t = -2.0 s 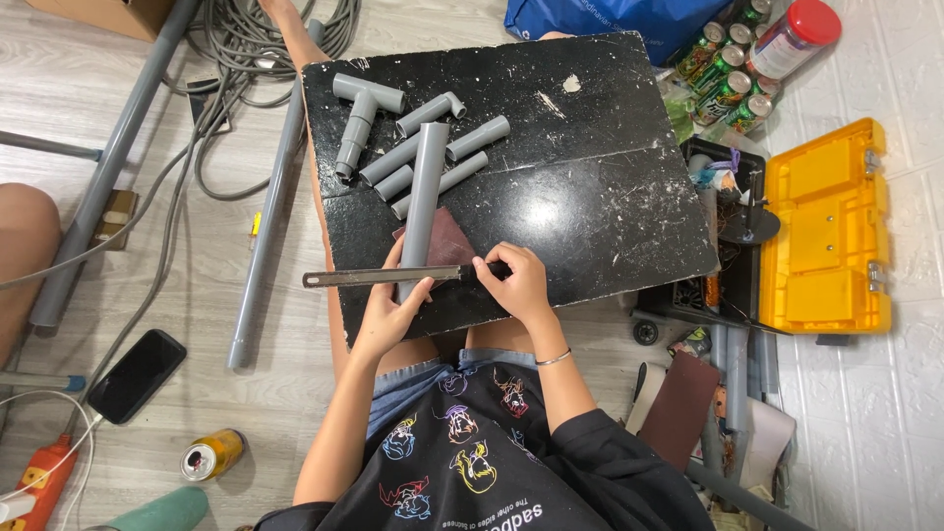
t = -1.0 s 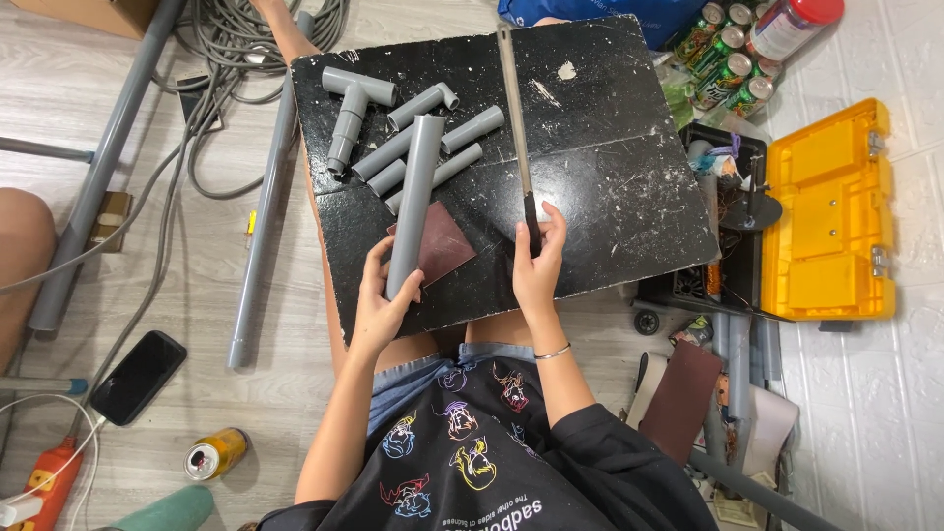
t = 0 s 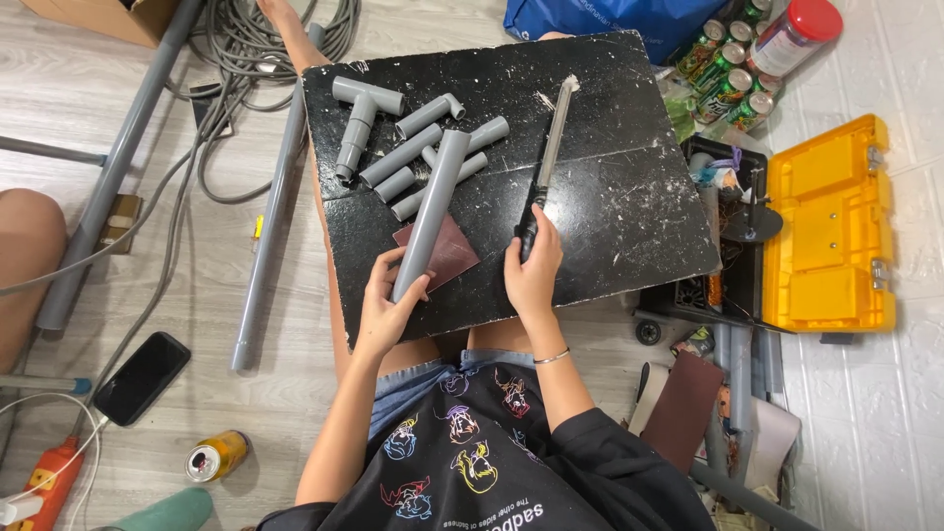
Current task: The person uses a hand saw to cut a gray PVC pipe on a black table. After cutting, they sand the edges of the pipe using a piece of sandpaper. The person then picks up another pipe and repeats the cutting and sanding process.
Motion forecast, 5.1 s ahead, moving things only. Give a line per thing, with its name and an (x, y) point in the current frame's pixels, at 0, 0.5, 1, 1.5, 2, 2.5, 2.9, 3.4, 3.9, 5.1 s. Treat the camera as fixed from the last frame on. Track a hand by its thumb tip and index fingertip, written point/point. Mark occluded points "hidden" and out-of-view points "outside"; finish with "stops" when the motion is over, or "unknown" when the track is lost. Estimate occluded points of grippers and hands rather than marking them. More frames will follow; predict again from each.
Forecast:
long gray PVC pipe: (432, 212) (500, 221) (439, 223) (440, 218) (449, 241) (452, 239) (456, 247) (455, 229) stops
black-handled hand saw: (546, 170) (528, 178) stops
left hand: (427, 278)/(411, 246) (454, 296)/(443, 252) (445, 292)/(427, 244) (448, 288)/(424, 241) (451, 292)/(428, 241) stops
right hand: (516, 239)/(534, 205) (435, 267)/(450, 242) (404, 259)/(430, 245) (413, 249)/(441, 247) (411, 262)/(433, 254) (416, 263)/(431, 261) (418, 256)/(431, 257) stops

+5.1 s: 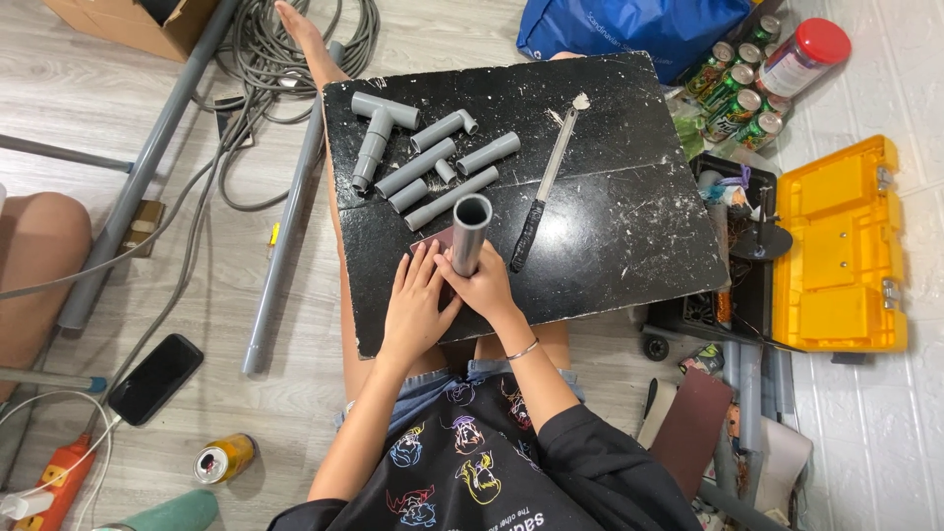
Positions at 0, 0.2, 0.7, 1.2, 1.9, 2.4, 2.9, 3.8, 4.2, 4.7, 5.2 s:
long gray PVC pipe: (468, 236) (462, 235) (469, 239) (466, 228) (457, 269) (452, 275) (451, 275) (451, 276) (451, 275) (493, 226) (483, 272)

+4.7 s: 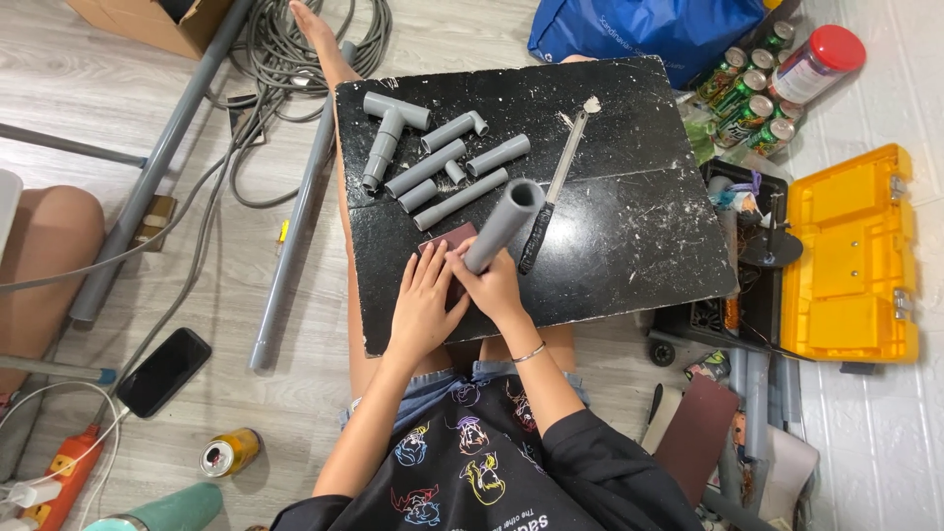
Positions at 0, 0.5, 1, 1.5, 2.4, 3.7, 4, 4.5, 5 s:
long gray PVC pipe: (501, 227) (490, 273) (468, 277) (495, 265) (499, 263) (480, 218) (457, 210) (467, 215) (460, 222)
right hand: (446, 256)/(457, 259) (446, 257)/(456, 254) (454, 251)/(461, 250) (449, 256)/(464, 257) (448, 254)/(464, 256) (435, 264)/(458, 258) (445, 252)/(467, 248) (430, 273)/(453, 262) (438, 268)/(455, 263)

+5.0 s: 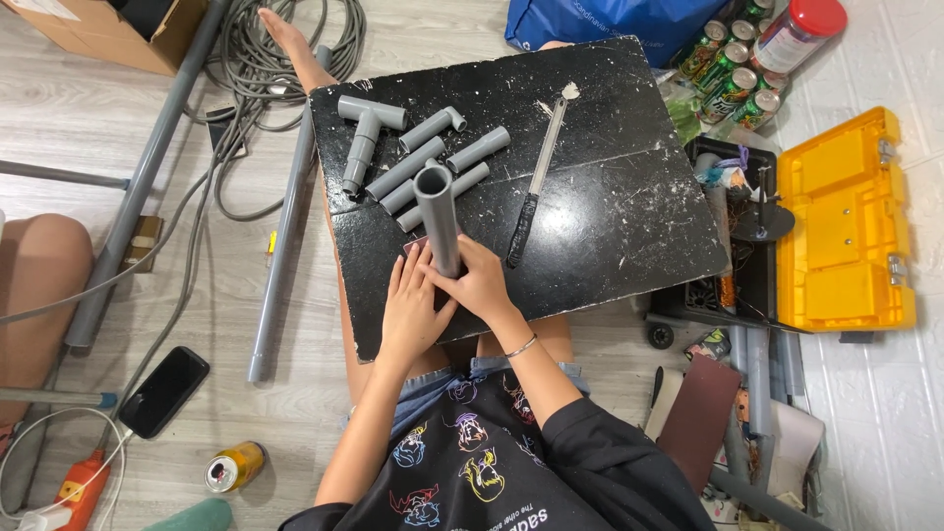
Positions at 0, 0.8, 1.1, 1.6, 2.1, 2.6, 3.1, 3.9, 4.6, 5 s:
long gray PVC pipe: (440, 221) (450, 251) (466, 241) (449, 259) (454, 236) (443, 256) (455, 244) (454, 253) (430, 249) (449, 231)
right hand: (421, 269)/(439, 263) (425, 264)/(448, 252) (436, 248)/(456, 245) (442, 245)/(451, 243) (444, 247)/(461, 242) (443, 252)/(452, 245) (426, 252)/(443, 246) (449, 246)/(455, 243) (433, 265)/(447, 253) (427, 261)/(443, 244)

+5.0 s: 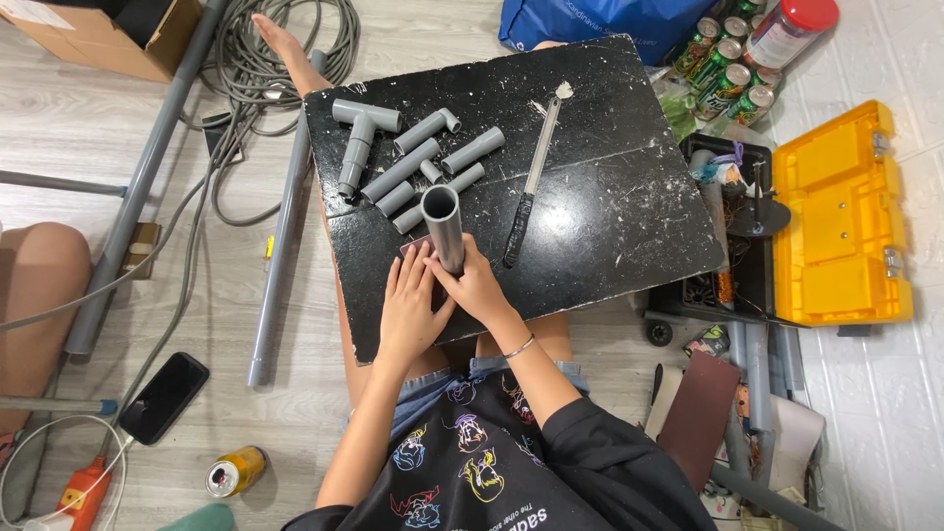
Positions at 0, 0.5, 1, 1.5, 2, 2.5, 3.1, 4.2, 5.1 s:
long gray PVC pipe: (445, 232) (444, 224) (437, 217) (433, 230) (422, 245) (420, 247) (450, 220) (422, 253) (439, 238)
right hand: (424, 261)/(440, 244) (445, 269)/(445, 240) (459, 248)/(461, 217) (429, 259)/(442, 230) (426, 269)/(432, 243) (429, 266)/(434, 243) (415, 280)/(429, 253) (449, 251)/(445, 226) (421, 270)/(435, 251)

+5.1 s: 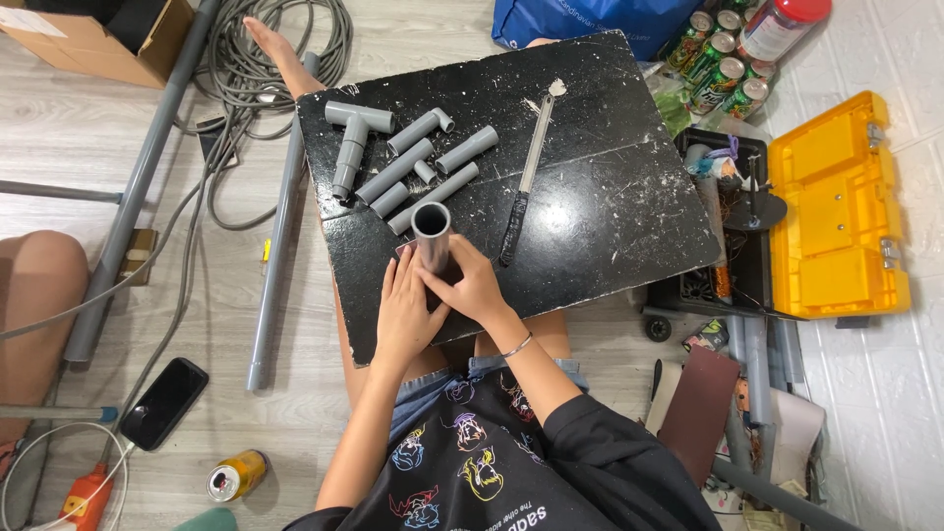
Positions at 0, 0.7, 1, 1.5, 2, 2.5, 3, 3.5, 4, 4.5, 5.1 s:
long gray PVC pipe: (432, 239) (457, 210) (453, 237) (452, 232) (449, 227) (454, 224) (444, 215) (444, 269) (436, 283) (457, 222) (440, 197)
right hand: (414, 271)/(428, 252) (415, 272)/(428, 246) (431, 247)/(442, 232) (442, 242)/(450, 230) (433, 247)/(447, 233) (429, 248)/(446, 241) (415, 279)/(422, 256) (426, 254)/(436, 233) (430, 249)/(432, 230) (416, 269)/(425, 253) (431, 248)/(447, 239)

